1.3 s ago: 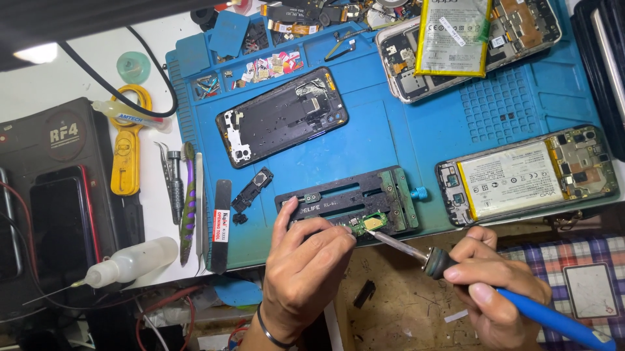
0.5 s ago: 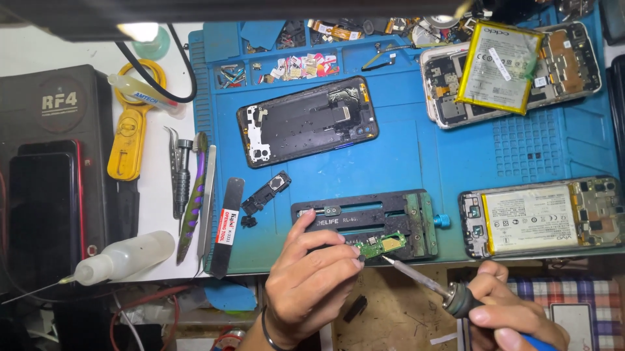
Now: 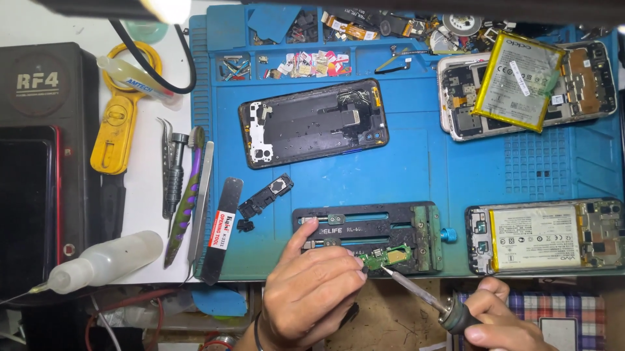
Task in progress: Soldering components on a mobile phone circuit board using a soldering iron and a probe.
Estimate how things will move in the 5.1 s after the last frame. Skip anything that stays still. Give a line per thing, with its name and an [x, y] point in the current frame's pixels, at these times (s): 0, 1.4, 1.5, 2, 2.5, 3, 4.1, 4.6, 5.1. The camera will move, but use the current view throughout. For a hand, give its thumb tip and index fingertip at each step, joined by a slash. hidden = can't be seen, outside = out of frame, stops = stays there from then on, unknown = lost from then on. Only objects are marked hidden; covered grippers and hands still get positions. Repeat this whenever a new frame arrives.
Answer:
blue-handled soldering iron: [459, 318] [464, 317] [461, 317] [458, 315] [458, 315] [490, 317] outside outside outside
small green circuit board: [385, 257] [387, 258] [387, 258] [387, 257] [387, 258] [387, 258] [391, 273] stops
left hand: [356, 285]/[360, 281] [356, 290]/[363, 291] [356, 290]/[363, 290] [359, 290]/[363, 289] [358, 291]/[364, 290] [359, 290]/[363, 291] [261, 276]/[262, 278] [343, 246]/[352, 237] [346, 231]/[372, 214]
right hand: [481, 350]/[470, 326] [505, 349]/[482, 332] [502, 346]/[478, 334] [496, 346]/[472, 332] [496, 347]/[473, 333] [541, 350]/[517, 339] outside/[559, 335] outside/[563, 335] outside/[562, 343]

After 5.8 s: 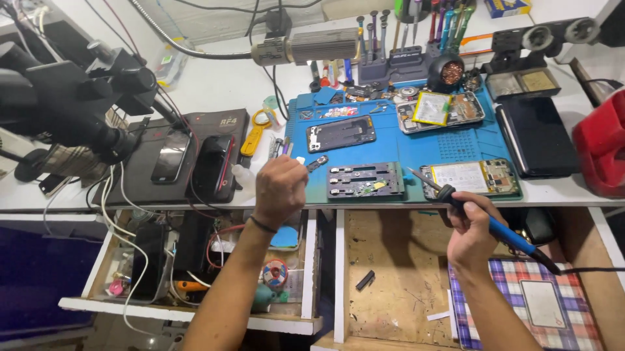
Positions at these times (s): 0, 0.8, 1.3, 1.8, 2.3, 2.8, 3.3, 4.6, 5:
blue-handled soldering iron: [478, 214] [494, 207] [424, 222] [452, 201] [453, 205] [461, 209] [475, 207] [442, 212] [442, 215]
Amtech flux syringe: [273, 117] [264, 118] [389, 213] [421, 197] [420, 201] [428, 202] [447, 196] [414, 211] [414, 214]
straight metal tweezers: [284, 167] [284, 167] [284, 167] [284, 167] [287, 142] [301, 192] [350, 261] [405, 239] [403, 241]
left hand: [297, 171]/[300, 186] [272, 116]/[270, 117] [392, 227]/[380, 204] [315, 179]/[311, 165] [287, 165]/[288, 162] [292, 174]/[300, 170] [360, 250]/[365, 248] [402, 248]/[413, 249] [402, 248]/[411, 254]
right hand: [467, 203]/[454, 194] [485, 197]/[486, 182] [398, 228]/[415, 210] [417, 186]/[438, 188] [411, 191]/[438, 193] [426, 194]/[448, 195] [458, 191]/[468, 188] [419, 213]/[431, 207] [418, 216]/[431, 212]

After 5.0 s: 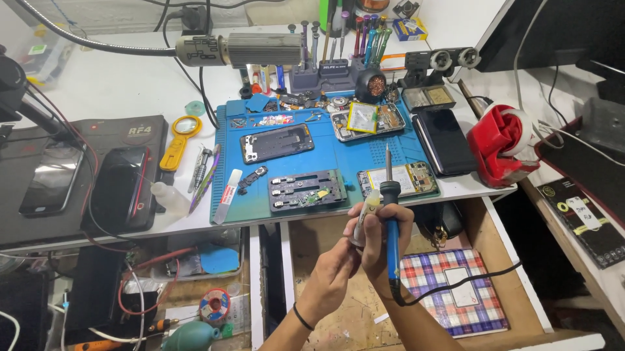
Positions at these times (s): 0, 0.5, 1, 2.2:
left hand: [353, 254]/[361, 258] [351, 254]/[357, 256] [347, 258]/[355, 260] [345, 259]/[350, 264]

